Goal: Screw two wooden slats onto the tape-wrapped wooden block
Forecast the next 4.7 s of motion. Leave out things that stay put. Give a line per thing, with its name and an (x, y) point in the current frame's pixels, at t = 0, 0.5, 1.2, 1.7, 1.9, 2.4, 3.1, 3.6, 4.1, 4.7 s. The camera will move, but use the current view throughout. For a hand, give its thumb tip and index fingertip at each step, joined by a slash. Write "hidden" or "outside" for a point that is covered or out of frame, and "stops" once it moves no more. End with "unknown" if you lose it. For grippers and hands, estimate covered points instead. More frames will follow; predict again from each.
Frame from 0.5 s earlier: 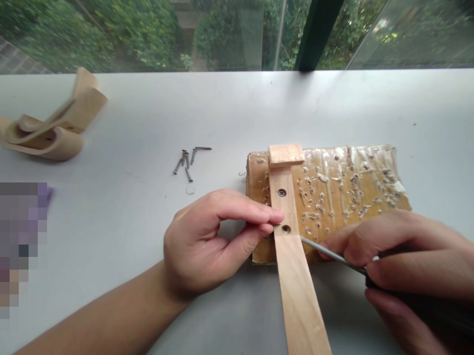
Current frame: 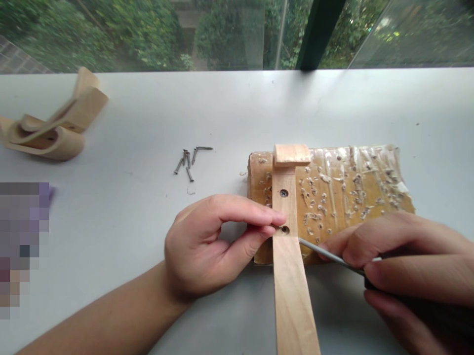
black-handled screwdriver: (404, 298) (409, 294) (417, 289) (441, 300) (440, 300) (440, 300) (448, 287) (447, 287) (447, 287) (450, 291)
wooden slat with two holes: (287, 247) (284, 247) (292, 252) (294, 259) (295, 255) (294, 248) stops
tape-wrapped wooden block: (330, 204) (330, 205) (330, 207) (335, 213) (339, 218) (347, 238) (351, 243) stops
small metal screw: (281, 228) (278, 227) (284, 234) (292, 238) (295, 240) (296, 244) (292, 236) (286, 236) (268, 210) (294, 244)
left hand: (269, 232)/(274, 222) (266, 230)/(268, 220) (270, 236)/(280, 232) (280, 245)/(303, 245) (282, 242)/(299, 245) (281, 241)/(303, 250) (282, 240)/(289, 248) (270, 233)/(274, 238) (262, 211)/(255, 206) (279, 245)/(292, 249)

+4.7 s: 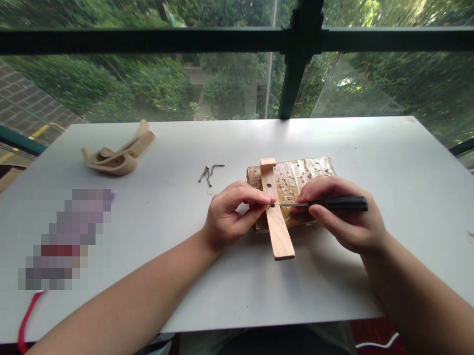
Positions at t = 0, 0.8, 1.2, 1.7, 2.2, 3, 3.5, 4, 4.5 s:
right hand: (311, 213)/(306, 201) (311, 213)/(306, 201) (311, 213)/(306, 201) (312, 213)/(307, 203) (312, 213)/(307, 203) (311, 215)/(307, 203) (313, 210)/(315, 196) (313, 211)/(311, 198) (312, 211)/(311, 198)

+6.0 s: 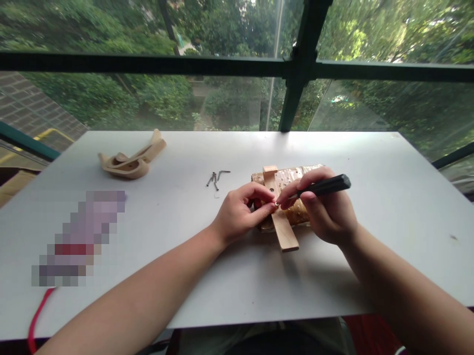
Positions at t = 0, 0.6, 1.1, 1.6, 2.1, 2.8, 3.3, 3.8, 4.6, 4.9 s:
black-handled screwdriver: (317, 190) (303, 179) (304, 180) (300, 181) (295, 184) (290, 185) (291, 185) (300, 177) (296, 178) (294, 179)
left hand: (276, 207)/(273, 200) (275, 208)/(275, 202) (276, 208)/(275, 202) (275, 208)/(275, 203) (273, 208)/(274, 204) (273, 208)/(272, 205) (272, 208)/(273, 206) (273, 207)/(274, 201) (268, 202)/(270, 195) (270, 187)/(268, 176)
right hand: (302, 197)/(304, 191) (288, 190)/(288, 190) (294, 190)/(288, 192) (289, 193)/(285, 195) (282, 197)/(279, 201) (278, 196)/(276, 205) (280, 196)/(279, 208) (289, 189)/(282, 198) (283, 192)/(273, 192) (282, 191)/(271, 191)

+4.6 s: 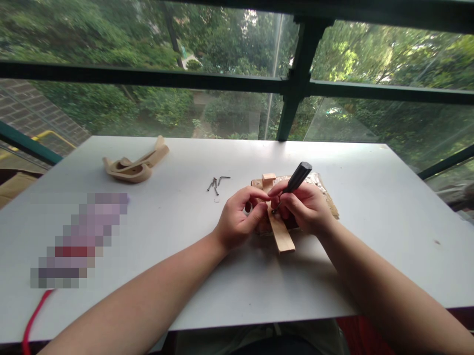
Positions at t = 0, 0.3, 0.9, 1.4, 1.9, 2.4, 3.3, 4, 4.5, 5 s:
left hand: (267, 206)/(269, 200) (269, 191)/(267, 182) (304, 172)/(312, 168) (292, 170)/(306, 166) (284, 162)/(297, 158) (250, 136)/(258, 128) (237, 133)/(242, 116) (303, 188)/(297, 168) (302, 185)/(313, 174) (304, 182)/(303, 172)
right hand: (280, 196)/(272, 197) (279, 196)/(270, 196) (275, 201)/(270, 205) (282, 208)/(275, 209) (284, 210)/(276, 210) (283, 210)/(276, 211) (284, 210)/(275, 213) (282, 211)/(277, 209) (277, 210)/(276, 210) (277, 213)/(284, 216)

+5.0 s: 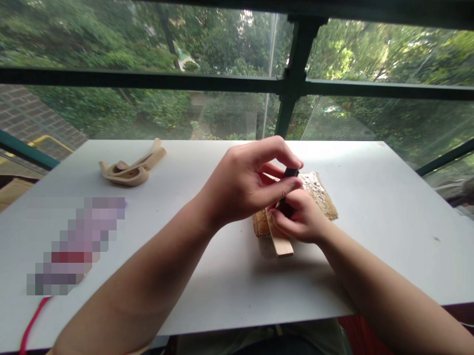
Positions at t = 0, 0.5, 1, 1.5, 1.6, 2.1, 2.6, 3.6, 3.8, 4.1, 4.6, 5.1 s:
left hand: (299, 182)/(299, 173) (299, 182)/(299, 171) (299, 185)/(301, 175) (294, 181)/(300, 173) (295, 181)/(299, 173) (295, 184)/(299, 176) (292, 183)/(296, 171) (291, 186)/(303, 176) (290, 186)/(305, 177) (289, 183)/(302, 176) (293, 186)/(298, 176) (292, 189)/(295, 181)
right hand: (274, 214)/(282, 216) (275, 211)/(275, 214) (274, 210)/(278, 216) (279, 213)/(274, 216) (278, 213)/(274, 216) (277, 214)/(271, 215) (281, 215)/(277, 218) (281, 215)/(278, 218) (279, 215)/(280, 219) (280, 214)/(275, 215) (280, 214)/(281, 217) (279, 214)/(279, 217)

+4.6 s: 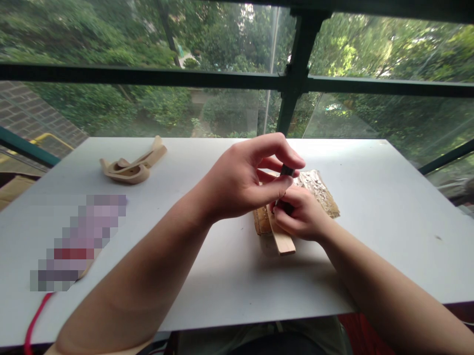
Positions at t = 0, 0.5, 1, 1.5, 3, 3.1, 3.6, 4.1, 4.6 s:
left hand: (295, 183)/(301, 173) (294, 186)/(297, 179) (296, 182)/(292, 160) (295, 186)/(295, 172) (302, 185)/(301, 172) (302, 185)/(301, 171) (303, 186)/(311, 172) (300, 183)/(319, 171) (303, 184)/(320, 171)

